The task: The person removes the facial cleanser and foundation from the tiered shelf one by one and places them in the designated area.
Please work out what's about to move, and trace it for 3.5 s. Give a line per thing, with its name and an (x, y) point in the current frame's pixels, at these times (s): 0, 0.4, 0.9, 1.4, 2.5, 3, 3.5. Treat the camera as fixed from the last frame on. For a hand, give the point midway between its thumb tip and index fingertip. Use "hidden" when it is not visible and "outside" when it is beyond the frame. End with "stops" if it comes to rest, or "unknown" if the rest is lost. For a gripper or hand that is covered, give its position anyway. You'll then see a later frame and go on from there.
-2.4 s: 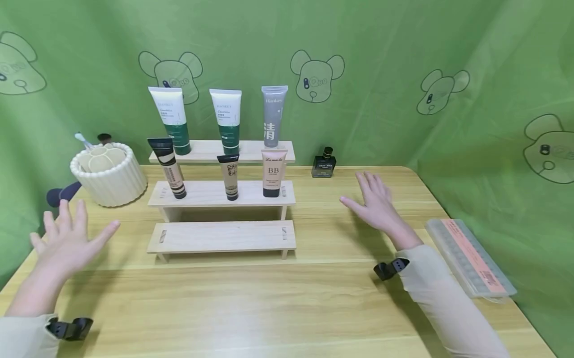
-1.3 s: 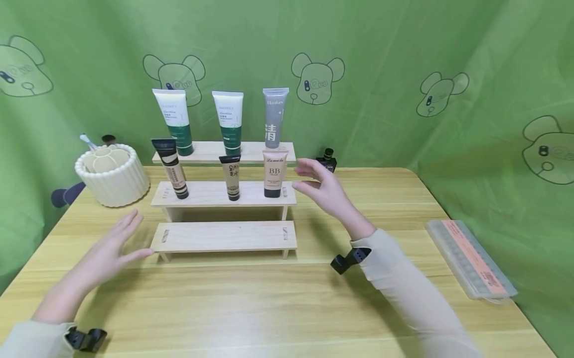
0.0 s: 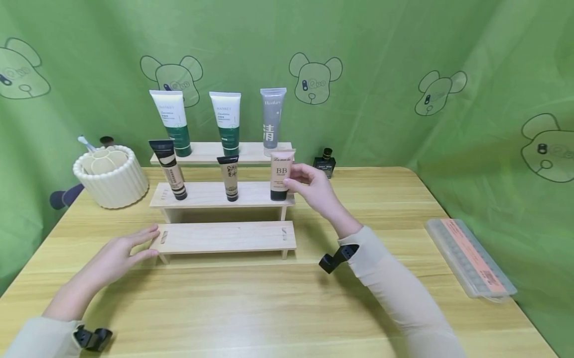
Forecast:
pink BB cream tube: (281, 175) (313, 170) (319, 182) (317, 193) (317, 201) stops
right hand: (299, 176) (328, 174) (336, 184) (334, 192) (337, 200) (341, 187) (314, 172)

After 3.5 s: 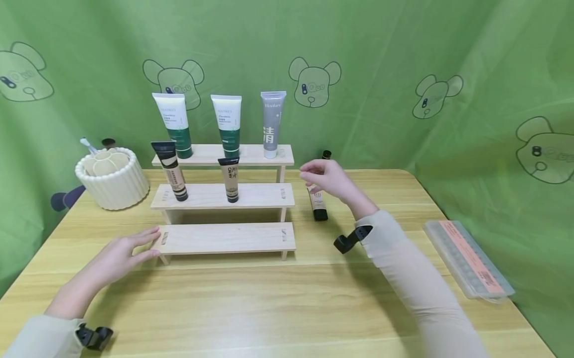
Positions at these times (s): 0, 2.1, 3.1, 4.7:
small tan foundation tube: (231, 180) (242, 181) (331, 181) (345, 202)
right hand: (314, 174) (261, 181) (346, 182) (361, 200)

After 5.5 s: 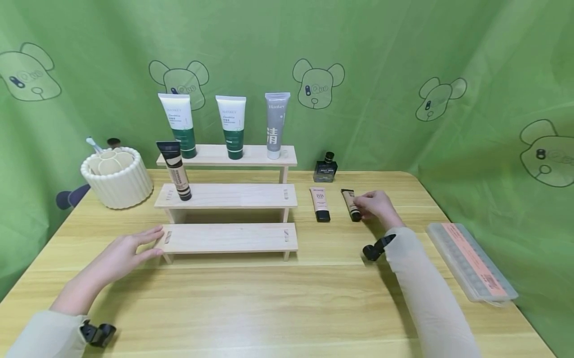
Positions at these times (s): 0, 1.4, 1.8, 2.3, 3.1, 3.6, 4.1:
black and beige foundation tube: (177, 171) (177, 171) (177, 171) (176, 171) (184, 177) (223, 178) (280, 166)
right hand: (368, 200) (248, 179) (214, 181) (198, 178) (205, 185) (240, 186) (292, 175)

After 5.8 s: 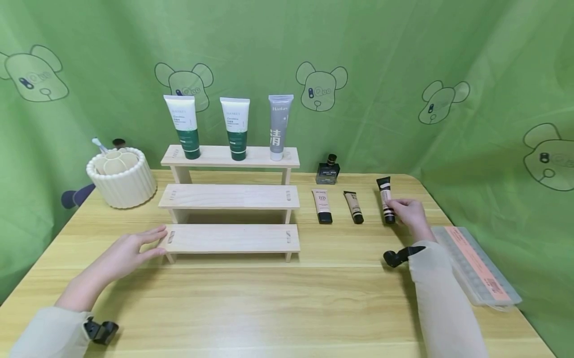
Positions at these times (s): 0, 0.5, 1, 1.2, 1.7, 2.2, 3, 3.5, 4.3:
gray facial cleanser tube: (279, 126) (279, 126) (279, 126) (279, 126) (279, 126) (279, 126) (278, 127) (278, 127) (303, 138)
right hand: (401, 200) (398, 205) (398, 205) (400, 205) (396, 178) (348, 137) (301, 102) (302, 100) (331, 112)

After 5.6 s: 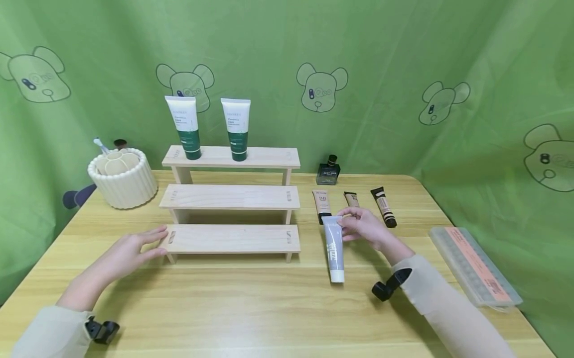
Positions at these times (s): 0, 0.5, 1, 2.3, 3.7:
gray facial cleanser tube: (335, 249) (334, 263) stops
right hand: (351, 219) (347, 233) (348, 235) (345, 213) (260, 101)

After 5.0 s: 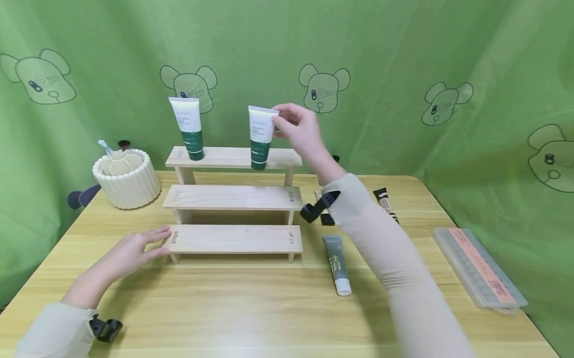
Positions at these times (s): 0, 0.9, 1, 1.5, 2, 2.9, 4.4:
white and green cleanser tube: hidden (355, 200) (362, 208) (369, 241) (371, 257) (371, 262) (375, 268)

